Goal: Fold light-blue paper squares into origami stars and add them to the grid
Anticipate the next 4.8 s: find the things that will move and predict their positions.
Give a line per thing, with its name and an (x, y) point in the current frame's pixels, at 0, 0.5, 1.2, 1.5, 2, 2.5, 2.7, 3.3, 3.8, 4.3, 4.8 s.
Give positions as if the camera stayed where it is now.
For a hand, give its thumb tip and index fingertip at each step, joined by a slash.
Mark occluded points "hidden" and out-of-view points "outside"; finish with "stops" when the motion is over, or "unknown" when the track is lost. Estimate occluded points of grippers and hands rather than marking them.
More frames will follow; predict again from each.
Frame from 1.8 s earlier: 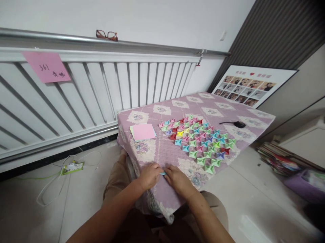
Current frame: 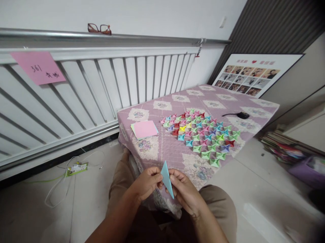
light-blue folded origami paper: (167, 179) (167, 179) (168, 178) (170, 179) (171, 186) (178, 192) (177, 192) (174, 182) (171, 175) (171, 170) (172, 171)
left hand: (163, 175)/(160, 179) (164, 175)/(159, 179) (163, 174)/(160, 177) (165, 176)/(165, 180) (169, 178)/(173, 172) (176, 189)/(174, 185) (176, 188)/(171, 187) (173, 184)/(171, 186) (168, 176)/(166, 178) (170, 179)/(167, 174) (170, 178)/(167, 158)
right hand: (169, 175)/(165, 175) (169, 173)/(167, 175) (174, 180)/(165, 177) (172, 183)/(168, 184) (174, 186)/(174, 188) (177, 189)/(180, 195) (180, 191)/(179, 195) (177, 185)/(173, 188) (173, 177)/(172, 181) (173, 175)/(173, 179) (175, 174)/(177, 178)

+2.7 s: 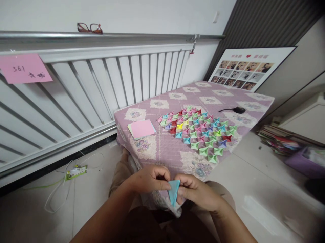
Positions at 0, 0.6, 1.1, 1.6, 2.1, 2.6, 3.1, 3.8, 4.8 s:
light-blue folded origami paper: (174, 191) (170, 181) (168, 174) (168, 168) (169, 170) (169, 170) (171, 174) stops
left hand: (172, 187)/(168, 186) (170, 183)/(168, 185) (165, 175)/(163, 177) (167, 177)/(164, 173) (167, 177)/(163, 157) (168, 176)/(171, 177) (167, 178)/(167, 184) (167, 178)/(168, 178) (164, 170)/(164, 175)
right hand: (177, 190)/(176, 193) (173, 184)/(170, 187) (170, 176)/(170, 179) (170, 174)/(170, 177) (172, 172)/(174, 176) (172, 170)/(173, 165) (175, 166)/(173, 170) (175, 167)/(178, 175) (175, 168)/(177, 176)

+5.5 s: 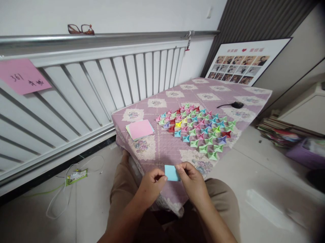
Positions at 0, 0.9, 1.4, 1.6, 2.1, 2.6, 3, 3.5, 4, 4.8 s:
light-blue folded origami paper: (171, 173) (168, 170) (172, 177) stops
left hand: (165, 177)/(165, 181) (162, 170)/(162, 175) (168, 168)/(169, 172) (170, 172)/(171, 175) (171, 172)/(171, 172) (170, 183)/(171, 180) (168, 179)/(169, 180) (169, 181)/(169, 180) (168, 178)/(167, 180) (167, 177)/(166, 178)
right hand: (176, 166)/(178, 173) (175, 168)/(176, 176) (180, 177)/(181, 182) (182, 179)/(179, 178) (177, 182)/(171, 177) (177, 184)/(172, 178) (176, 183)/(172, 179) (176, 181)/(174, 180) (176, 179)/(177, 180) (176, 177)/(178, 179)

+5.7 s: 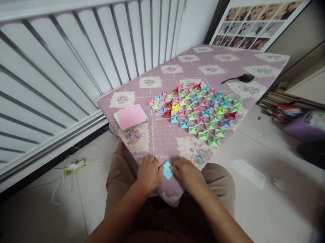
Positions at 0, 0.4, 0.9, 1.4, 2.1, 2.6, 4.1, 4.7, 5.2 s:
left hand: (161, 166)/(159, 169) (161, 166)/(159, 169) (162, 167)/(165, 164) (163, 169)/(167, 166) (160, 168)/(167, 164) (160, 168)/(167, 163) (161, 173)/(164, 168) stops
right hand: (172, 167)/(175, 170) (172, 166)/(175, 169) (172, 166)/(175, 169) (175, 168)/(178, 170) (168, 178)/(162, 170) (170, 178)/(167, 169) (170, 180)/(166, 170) (167, 181)/(165, 166) (171, 173)/(165, 166)

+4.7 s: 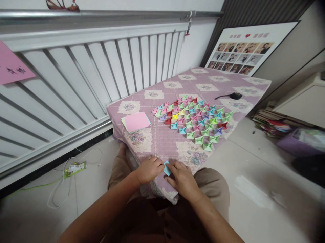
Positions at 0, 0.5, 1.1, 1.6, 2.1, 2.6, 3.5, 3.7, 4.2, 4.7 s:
light-blue folded origami paper: (167, 169) (166, 167) (168, 166) (166, 169) (168, 167) (172, 159) (166, 171) (165, 172) (166, 170) (166, 167)
left hand: (162, 170)/(163, 167) (163, 171)/(163, 167) (164, 164)/(165, 166) (162, 167)/(162, 168) (164, 166)/(163, 167) (169, 164)/(169, 164) (166, 162)/(166, 166) (165, 162)/(166, 162) (163, 175)/(165, 172) (163, 172)/(164, 172)
right hand: (168, 177)/(166, 164) (170, 171)/(166, 165) (172, 167)/(169, 170) (172, 168)/(169, 168) (168, 166)/(166, 165) (171, 159)/(171, 160) (173, 172)/(167, 169) (172, 173)/(166, 169) stops

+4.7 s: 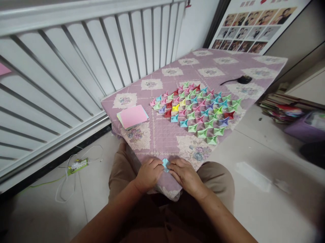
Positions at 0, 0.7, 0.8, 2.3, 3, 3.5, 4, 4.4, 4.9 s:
left hand: (163, 171)/(164, 170) (159, 167)/(159, 168) (159, 166)/(158, 168) (160, 164)/(157, 166) (160, 164)/(159, 163) (163, 168)/(168, 163) (162, 168)/(168, 163) (162, 167)/(168, 163) (161, 165)/(167, 163)
right hand: (169, 171)/(166, 167) (170, 165)/(171, 167) (170, 165)/(171, 167) (169, 163)/(173, 167) (170, 162)/(173, 165) (173, 164)/(173, 165) (175, 172)/(170, 167) (175, 175)/(171, 166) (161, 180)/(161, 167)

